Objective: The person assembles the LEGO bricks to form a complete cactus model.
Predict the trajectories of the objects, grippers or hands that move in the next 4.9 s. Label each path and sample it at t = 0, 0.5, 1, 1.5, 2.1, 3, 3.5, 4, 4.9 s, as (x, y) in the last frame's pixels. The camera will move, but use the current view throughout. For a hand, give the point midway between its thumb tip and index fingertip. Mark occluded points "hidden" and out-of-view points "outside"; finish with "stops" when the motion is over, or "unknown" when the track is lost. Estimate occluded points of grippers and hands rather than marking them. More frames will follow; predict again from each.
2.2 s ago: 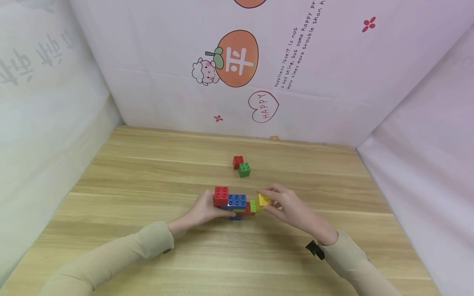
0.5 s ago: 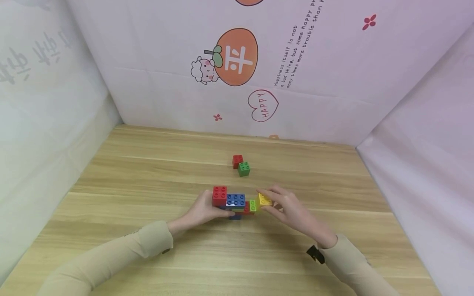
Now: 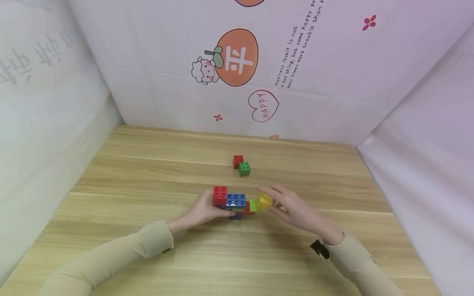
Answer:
right hand: (266, 199) (263, 202) (264, 204) (265, 202) (264, 205) (263, 204) (267, 192) (264, 174) (252, 170)

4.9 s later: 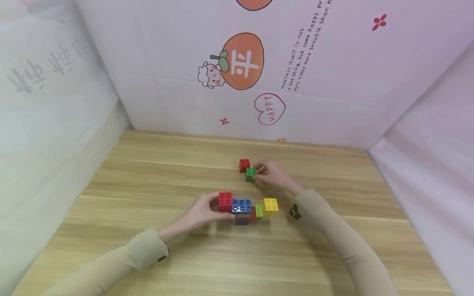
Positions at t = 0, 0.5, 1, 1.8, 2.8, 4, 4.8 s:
green square LEGO brick: (251, 174) (253, 176) (253, 177) (248, 195) (246, 200) stops
right hand: (258, 174) (260, 175) (261, 177) (256, 196) (252, 202) (252, 203) (256, 169)

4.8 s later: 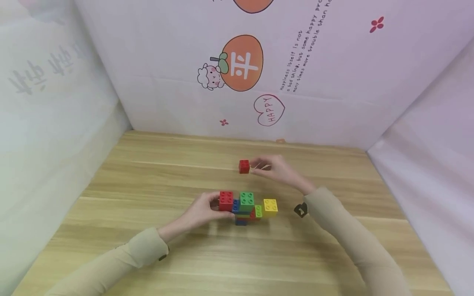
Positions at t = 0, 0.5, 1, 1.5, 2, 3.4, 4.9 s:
red square LEGO brick: (244, 166) (244, 166) (244, 166) (247, 167) (250, 168) (252, 191) (250, 194)
right hand: (256, 170) (253, 162) (249, 165) (254, 165) (257, 167) (260, 189) (257, 196)

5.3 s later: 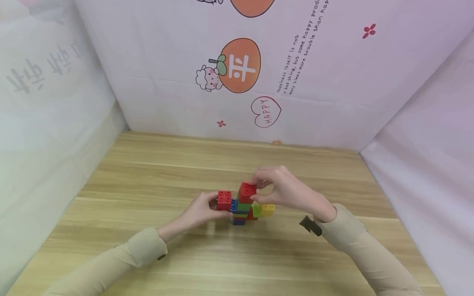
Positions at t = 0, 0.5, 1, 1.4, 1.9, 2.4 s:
left hand: (236, 208) (236, 208) (236, 208) (236, 207) (231, 206) (230, 199)
right hand: (255, 195) (254, 195) (255, 192) (267, 196) (274, 206) (273, 204)

